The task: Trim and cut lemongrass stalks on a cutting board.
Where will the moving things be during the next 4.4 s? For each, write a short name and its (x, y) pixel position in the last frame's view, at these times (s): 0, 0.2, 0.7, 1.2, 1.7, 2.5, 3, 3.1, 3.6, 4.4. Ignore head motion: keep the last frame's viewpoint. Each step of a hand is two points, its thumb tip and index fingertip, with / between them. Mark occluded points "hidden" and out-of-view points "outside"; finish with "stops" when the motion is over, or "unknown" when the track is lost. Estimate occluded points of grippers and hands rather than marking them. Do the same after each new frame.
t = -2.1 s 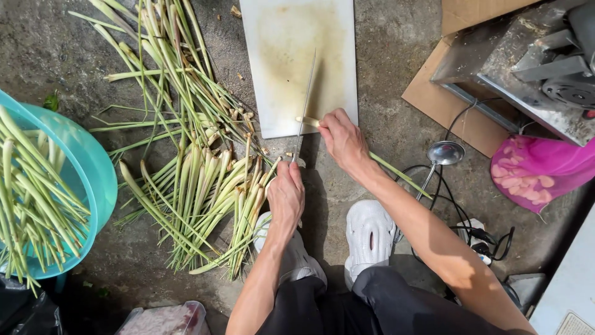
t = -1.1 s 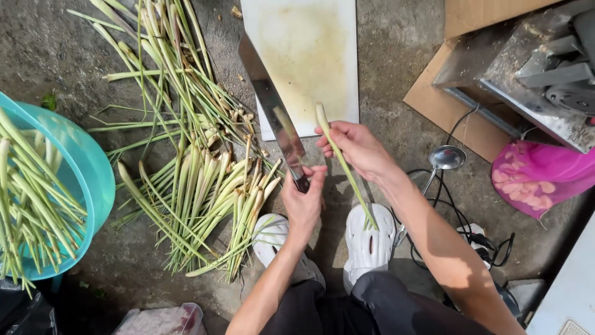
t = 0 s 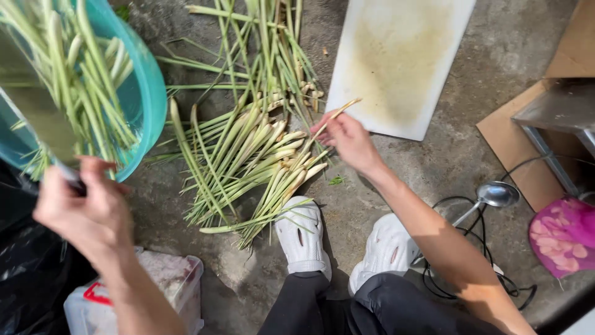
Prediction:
large kitchen knife: (33, 98) (250, 70) (353, 62) (265, 102) (278, 16) (257, 104) (271, 65) (279, 58) (376, 42) (395, 86)
thin lemongrass stalk: (311, 140) (417, 105) (412, 154) hidden hidden hidden hidden hidden hidden hidden
lemongrass stalk: hidden hidden hidden hidden hidden hidden (311, 152) (336, 148) (433, 146) (426, 146)
left hand: (92, 154)/(98, 166) (252, 157)/(257, 160) (345, 150)/(343, 152) (282, 167)/(273, 164) (288, 71)/(285, 74) (287, 169)/(280, 170) (310, 136)/(301, 132) (333, 126)/(321, 130) (351, 121)/(353, 128) (366, 139)/(360, 143)
right hand: (330, 118)/(322, 123) (443, 79)/(428, 81) (398, 112)/(389, 101) (340, 55)/(336, 43) (319, 144)/(330, 146) outside (320, 163)/(315, 150) (326, 158)/(324, 140) (418, 125)/(418, 121) (416, 125)/(416, 128)

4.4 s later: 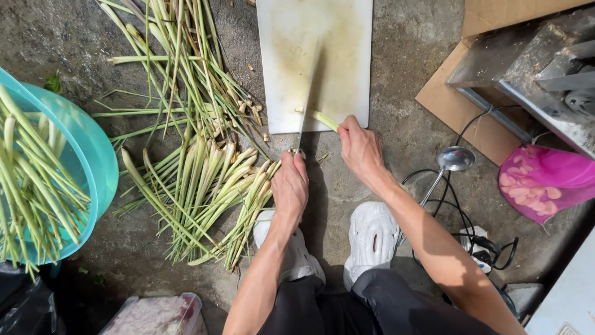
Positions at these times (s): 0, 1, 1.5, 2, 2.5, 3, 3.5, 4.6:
large kitchen knife: (309, 98) (210, 76) (218, 127) outside (92, 147) (255, 108) (256, 99) (315, 72)
lemongrass stalk: (358, 144) (310, 156) (227, 144) hidden hidden hidden hidden hidden
lemongrass stalk: hidden hidden hidden hidden (200, 191) (369, 138) (376, 128) (365, 132)
left hand: (297, 153)/(295, 158) (254, 131)/(256, 136) (228, 202)/(218, 199) outside (130, 208)/(125, 208) (247, 171)/(266, 177) (265, 156)/(276, 165) (296, 145)/(297, 145)
right hand: (342, 127)/(344, 129) (312, 155)/(312, 161) (229, 143)/(229, 151) (239, 189)/(231, 180) (229, 191)/(220, 182) (390, 131)/(382, 119) (352, 116)/(337, 85) (328, 112)/(330, 108)

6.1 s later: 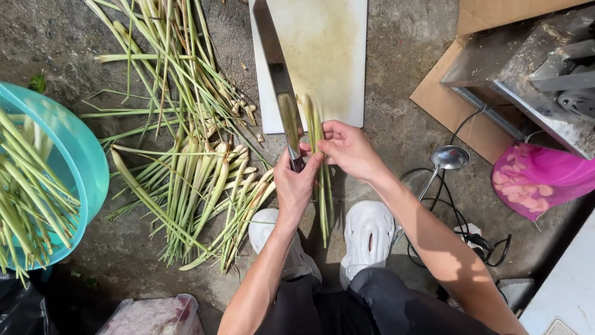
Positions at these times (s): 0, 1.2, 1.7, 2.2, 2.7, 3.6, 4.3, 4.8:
large kitchen knife: (281, 84) (107, 37) (290, 83) (276, 75) (139, 98) (158, 202) outside (284, 105)
lemongrass stalk: (318, 163) (348, 148) (306, 149) (297, 145) (247, 146) (171, 211) outside hidden
lemongrass stalk: hidden hidden hidden hidden hidden (198, 195) (331, 148) (350, 138)
left hand: (319, 153)/(311, 151) (157, 77)/(154, 90) (308, 162)/(303, 156) (281, 159)/(281, 161) (187, 158)/(181, 167) (180, 223)/(172, 229) (41, 200)/(59, 213) (280, 164)/(280, 169)
right hand: (318, 142)/(311, 134) (336, 119)/(320, 110) (323, 116)/(309, 108) (330, 114)/(330, 128) (280, 81)/(274, 78) (206, 181)/(216, 183) (302, 132)/(300, 113) (314, 129)/(314, 124)

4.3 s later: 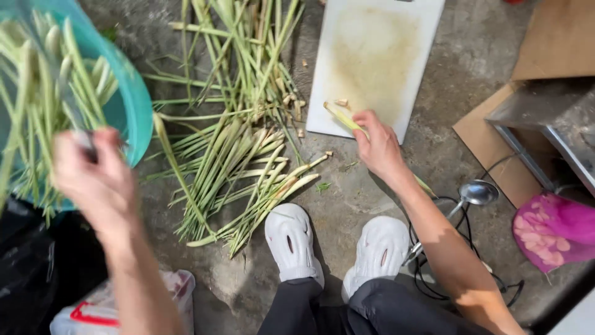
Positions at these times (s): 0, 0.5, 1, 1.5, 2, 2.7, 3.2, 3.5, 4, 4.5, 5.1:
large kitchen knife: (51, 70) (338, 98) (310, 77) (335, 90) (337, 89) (313, 65) (307, 63) (346, 88) (328, 80) (298, 60) (320, 59)
lemongrass stalk: (377, 149) (396, 144) (410, 147) (393, 139) (393, 133) (338, 155) (341, 151) (356, 147) (355, 141) (350, 153) (351, 164)
left hand: (106, 138)/(116, 154) (323, 155)/(320, 161) (298, 137)/(303, 149) (316, 144)/(313, 154) (318, 140)/(315, 149) (342, 139)/(334, 138) (335, 136)/(330, 143) (354, 161)/(349, 159) (356, 153)/(348, 147) (344, 138)/(340, 130) (350, 122)/(349, 124)
right hand: (352, 128)/(354, 109) (363, 127)/(363, 123) (380, 126)/(379, 121) (358, 118)/(357, 112) (359, 117)/(358, 113) (345, 139)/(336, 136) (340, 148)/(340, 142) (361, 128)/(355, 124) (351, 140)/(347, 136) (349, 144)/(351, 138) (350, 151)/(348, 144)

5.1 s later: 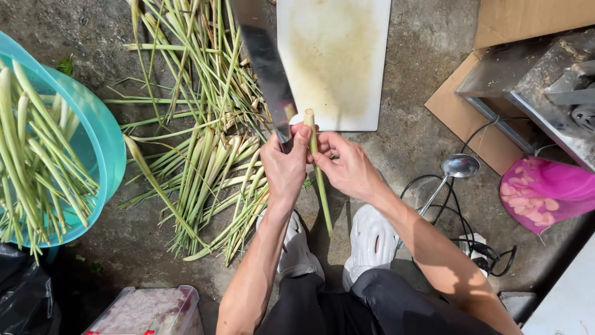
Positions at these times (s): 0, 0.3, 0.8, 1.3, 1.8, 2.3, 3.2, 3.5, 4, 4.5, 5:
large kitchen knife: (268, 70) (264, 69) (284, 64) (239, 52) (207, 109) outside (285, 83) (3, 155) (111, 119) (138, 110) (191, 88)
lemongrass stalk: (318, 167) (322, 170) (318, 157) (338, 160) (236, 133) outside hidden hidden hidden hidden hidden
lemongrass stalk: hidden hidden hidden hidden hidden (203, 182) (334, 150) (95, 142) hidden hidden hidden
lemongrass stalk: hidden hidden hidden hidden hidden hidden hidden hidden hidden (201, 169) (264, 141)
lemongrass outer sheath: hidden hidden hidden (292, 158) (257, 75) (257, 75) (257, 75) (257, 75) hidden hidden hidden
left hand: (307, 127)/(309, 128) (309, 129)/(311, 132) (312, 133)/(309, 132) (272, 104)/(268, 111) (222, 184)/(213, 190) outside (313, 176)/(301, 180) (90, 208)/(86, 213) (160, 173)/(156, 175) (197, 162)/(192, 164) (238, 155)/(228, 158)
right hand: (315, 154)/(313, 148) (312, 149)/(316, 148) (317, 143)/(323, 140) (329, 132)/(327, 133) (247, 84)/(231, 95) (209, 166)/(232, 173) (344, 125)/(347, 120) (281, 119)/(300, 111) (226, 99)/(248, 96) (225, 161)/(221, 149) (262, 127)/(252, 133)

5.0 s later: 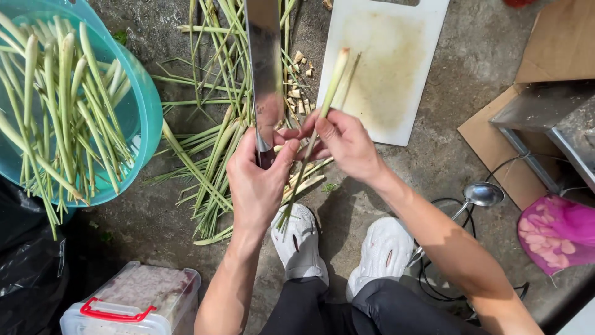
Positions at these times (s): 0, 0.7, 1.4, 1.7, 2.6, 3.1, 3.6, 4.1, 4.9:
large kitchen knife: (265, 70) (32, 111) (214, 88) (295, 67) (345, 98) (253, 30) (166, 106) (5, 145) (257, 98)
lemongrass stalk: (314, 135) (77, 181) hidden hidden hidden hidden hidden hidden hidden
lemongrass stalk: hidden (305, 78) (340, 113) (386, 131) (404, 148) (359, 149) (182, 154) (44, 175) hidden
left hand: (295, 143)/(283, 145) (81, 179)/(75, 175) (226, 156)/(229, 167) (286, 143)/(290, 154) (325, 149)/(320, 156) (276, 72)/(263, 82) (204, 180)/(198, 179) (57, 183)/(60, 199) (281, 178)/(268, 182)
right hand: (318, 120)/(303, 125) (278, 118)/(267, 109) (301, 102)/(302, 98) (348, 121)/(347, 120) (365, 121)/(368, 122) (364, 119)/(357, 121) (288, 120)/(281, 122) (281, 138)/(284, 133) (326, 119)/(310, 130)

